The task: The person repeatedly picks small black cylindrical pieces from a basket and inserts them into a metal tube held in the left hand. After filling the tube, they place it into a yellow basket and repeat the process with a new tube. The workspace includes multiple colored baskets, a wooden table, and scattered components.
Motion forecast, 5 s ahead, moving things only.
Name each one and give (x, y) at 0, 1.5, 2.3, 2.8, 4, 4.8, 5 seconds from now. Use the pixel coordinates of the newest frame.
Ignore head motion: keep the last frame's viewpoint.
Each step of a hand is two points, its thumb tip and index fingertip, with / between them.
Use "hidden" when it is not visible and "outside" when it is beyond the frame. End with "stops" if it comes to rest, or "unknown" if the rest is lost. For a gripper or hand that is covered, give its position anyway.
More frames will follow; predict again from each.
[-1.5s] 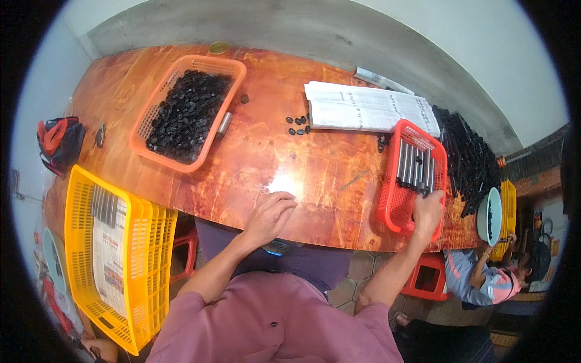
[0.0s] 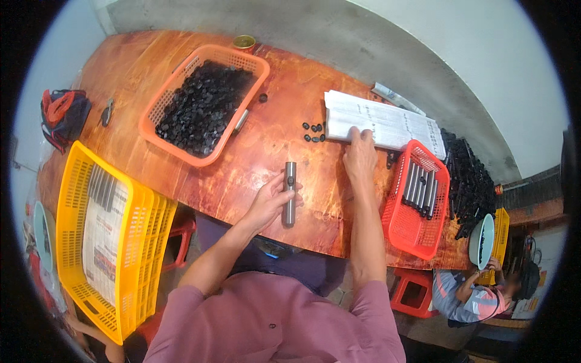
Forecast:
folded newspaper: (381, 123) (382, 110) stops
small black oval button: hidden hidden hidden (319, 150) (310, 161) (308, 180) (307, 185)
left hand: (294, 192)/(295, 174) (293, 190)/(297, 175) (285, 182)/(293, 172) (291, 186)/(296, 171) stops
right hand: (354, 144)/(354, 137) (312, 127)/(312, 124) (318, 136)/(317, 130) (319, 151)/(321, 146) (313, 162)/(316, 156) (308, 190)/(309, 186) (314, 188)/(314, 176)

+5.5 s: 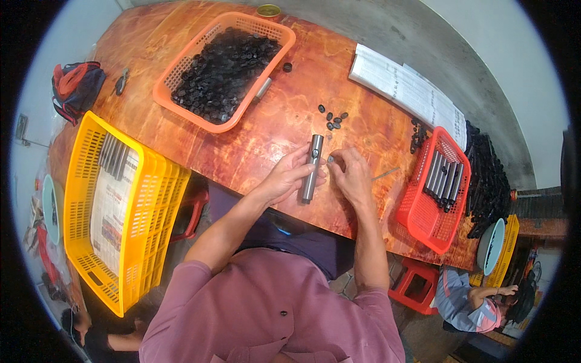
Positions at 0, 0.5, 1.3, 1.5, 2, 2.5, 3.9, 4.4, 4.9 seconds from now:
silver metal tube: (312, 168) (314, 169) (309, 189) (307, 203) (306, 207) (315, 184) (312, 169) stops
left hand: (314, 166)/(318, 145) (316, 169)/(319, 144) (315, 169)/(325, 174) (316, 180)/(321, 195) (320, 185)/(323, 198) (318, 188)/(323, 179) (313, 178)/(317, 163) (314, 177)/(319, 163) (311, 177)/(313, 163)
right hand: (332, 164)/(337, 156) (329, 165)/(333, 154) (330, 165)/(333, 155) (324, 175)/(326, 166) (324, 180)/(325, 170) (334, 173)/(338, 159) (330, 176)/(332, 166) (325, 144)/(330, 148) (321, 141)/(327, 142)

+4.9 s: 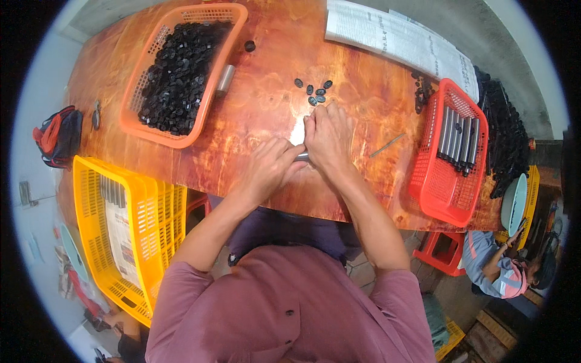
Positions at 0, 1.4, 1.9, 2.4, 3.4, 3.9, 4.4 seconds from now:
silver metal tube: (300, 157) (240, 182) (102, 197) (131, 187) hidden hidden hidden
left hand: (302, 164)/(301, 148) (252, 188)/(241, 167) (107, 203)/(101, 206) (134, 197)/(130, 198) (130, 188)/(122, 179) (123, 187)/(114, 179) (99, 187)/(89, 179)
right hand: (307, 120)/(315, 119) (341, 99)/(334, 110) (336, 102)/(339, 115) (335, 104)/(338, 115) (326, 113)/(331, 125) (314, 115)/(319, 124) (363, 124)/(365, 118)

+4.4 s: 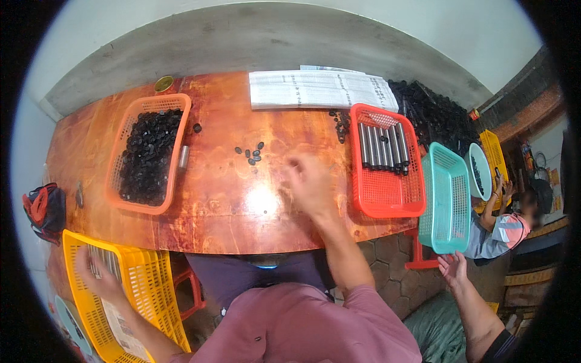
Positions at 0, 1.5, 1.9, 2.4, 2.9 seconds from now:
silver metal tube: (401, 143) (249, 201) (250, 203) stops
small black oval button: (251, 162) (251, 162) (258, 167) (265, 173) (272, 179)
left hand: (93, 254)/(83, 246) (252, 200)/(249, 186) (252, 202)/(251, 190) (257, 203)/(254, 188) (256, 204)/(252, 187)
right hand: (290, 165)/(292, 160) (264, 205)/(264, 195) (259, 172)/(257, 162) (264, 181)/(264, 175) (277, 174)/(276, 170)

